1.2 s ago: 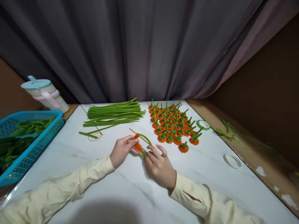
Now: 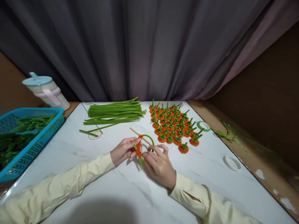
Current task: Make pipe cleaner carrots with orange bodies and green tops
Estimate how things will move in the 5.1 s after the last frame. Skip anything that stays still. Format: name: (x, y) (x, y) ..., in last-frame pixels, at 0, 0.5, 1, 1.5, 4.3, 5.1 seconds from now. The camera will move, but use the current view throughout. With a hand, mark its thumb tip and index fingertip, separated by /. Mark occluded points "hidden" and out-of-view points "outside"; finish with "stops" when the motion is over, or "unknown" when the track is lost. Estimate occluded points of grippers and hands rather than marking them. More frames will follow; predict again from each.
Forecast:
orange pipe cleaner coil with long green stem: (139, 147) (135, 163) (142, 153) (142, 151) (133, 149) (134, 148)
left hand: (141, 139)/(141, 146) (146, 150)/(145, 155) (143, 146)/(142, 156) (143, 145)/(145, 151) (131, 140)/(123, 150) (130, 140)/(122, 150)
right hand: (144, 157)/(142, 156) (143, 163)/(138, 159) (153, 153)/(149, 157) (146, 156)/(144, 155) unknown

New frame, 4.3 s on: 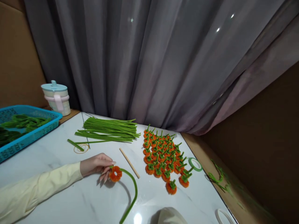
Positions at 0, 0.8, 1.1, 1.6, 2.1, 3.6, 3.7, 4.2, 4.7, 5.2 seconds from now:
orange pipe cleaner coil with long green stem: (116, 174) (117, 172) (115, 175) (113, 189) (116, 182) (122, 184) (123, 184) (119, 177) (118, 174) (116, 183)
left hand: (116, 162)/(104, 173) (116, 161)/(104, 172) (116, 163)/(105, 174) (118, 176)/(102, 184) (116, 167)/(101, 177) (111, 189)/(117, 194) (110, 189)/(116, 193) (117, 167)/(114, 177) (117, 165)/(116, 172) (119, 171)/(114, 179)

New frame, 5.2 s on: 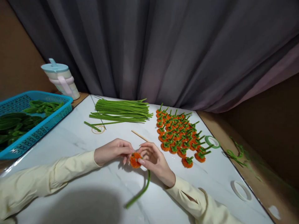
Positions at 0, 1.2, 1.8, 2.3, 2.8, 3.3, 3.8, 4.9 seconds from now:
orange pipe cleaner coil with long green stem: (136, 161) (137, 168) (137, 168) (137, 169) (139, 165) (141, 160) (140, 161) (137, 162)
left hand: (138, 151)/(133, 157) (140, 157)/(129, 166) (136, 158)/(129, 166) (132, 158)/(129, 164) (134, 155)/(129, 163) (139, 156)/(134, 165) (139, 156)/(132, 161) (138, 158)/(133, 164)
right hand: (139, 163)/(141, 148) (138, 169)/(136, 162) (134, 168)/(132, 162) (136, 168)/(132, 154) (137, 162)/(136, 160) (139, 158)/(139, 155) (140, 159)/(141, 156) (139, 161)/(141, 159)

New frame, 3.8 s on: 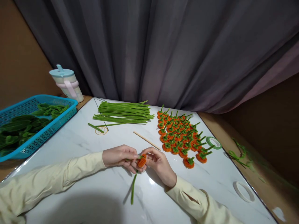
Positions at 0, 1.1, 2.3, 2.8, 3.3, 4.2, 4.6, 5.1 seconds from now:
orange pipe cleaner coil with long green stem: (142, 161) (139, 162) (139, 161) (140, 158) (141, 153) (139, 153) (140, 153) (139, 156)
left hand: (142, 156)/(134, 161) (140, 157)/(136, 164) (138, 162)/(136, 168) (140, 166)/(136, 165) (143, 152)/(140, 156) (140, 146)/(139, 153) (138, 149)/(138, 153) (138, 153)/(136, 157)
right hand: (143, 159)/(143, 156) (141, 161)/(143, 159) (141, 163)/(139, 161) (144, 161)/(142, 164) (145, 157)/(145, 153) (146, 157)/(143, 158) (146, 158)/(144, 159) (146, 160)/(143, 162)

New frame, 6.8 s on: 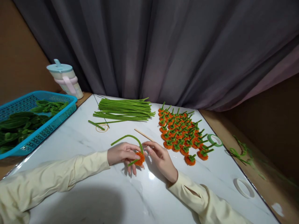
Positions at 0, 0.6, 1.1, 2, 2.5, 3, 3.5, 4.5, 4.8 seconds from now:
orange pipe cleaner coil with long green stem: (139, 159) (139, 164) (141, 156) (142, 153) (143, 153) (142, 153) (144, 154) (143, 159) (143, 163)
left hand: (141, 158)/(147, 156) (145, 161)/(143, 167) (144, 154)/(147, 152) (142, 153)/(140, 149) (143, 156)/(147, 149) (143, 156)/(143, 151) (143, 158)/(145, 151) (144, 162)/(146, 158) (144, 165)/(144, 164)
right hand: (148, 148)/(144, 145) (142, 153)/(145, 156) (144, 161)/(141, 162) (145, 155)/(146, 153) (143, 157)/(148, 152) (146, 156)/(149, 151) (145, 163)/(147, 159) (143, 164)/(144, 167) (149, 167)/(147, 177)

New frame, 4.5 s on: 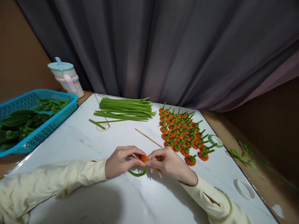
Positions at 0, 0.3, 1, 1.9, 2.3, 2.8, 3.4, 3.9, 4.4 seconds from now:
orange pipe cleaner coil with long green stem: (143, 159) (143, 163) (144, 167) (142, 150) (144, 153) (144, 156) (142, 155) (145, 150) (146, 151)
thin wooden stick: (149, 138) (149, 138) (149, 138) (149, 138) (149, 135) (150, 135) (153, 135) (158, 133) (158, 132)
left hand: (145, 162)/(146, 158) (145, 165)/(145, 164) (149, 165)/(144, 163) (141, 147)/(144, 145) (144, 152)/(144, 148) (144, 156)/(142, 150) (143, 148)/(139, 146) (139, 151)/(145, 147) (139, 154)/(145, 150)
right hand: (144, 164)/(145, 167) (150, 167)/(148, 176) (151, 173)/(148, 174) (153, 146)/(150, 144) (146, 149)/(148, 150) (147, 151)/(148, 153) (141, 161)/(140, 150) (146, 154)/(145, 148) (147, 155)/(147, 151)

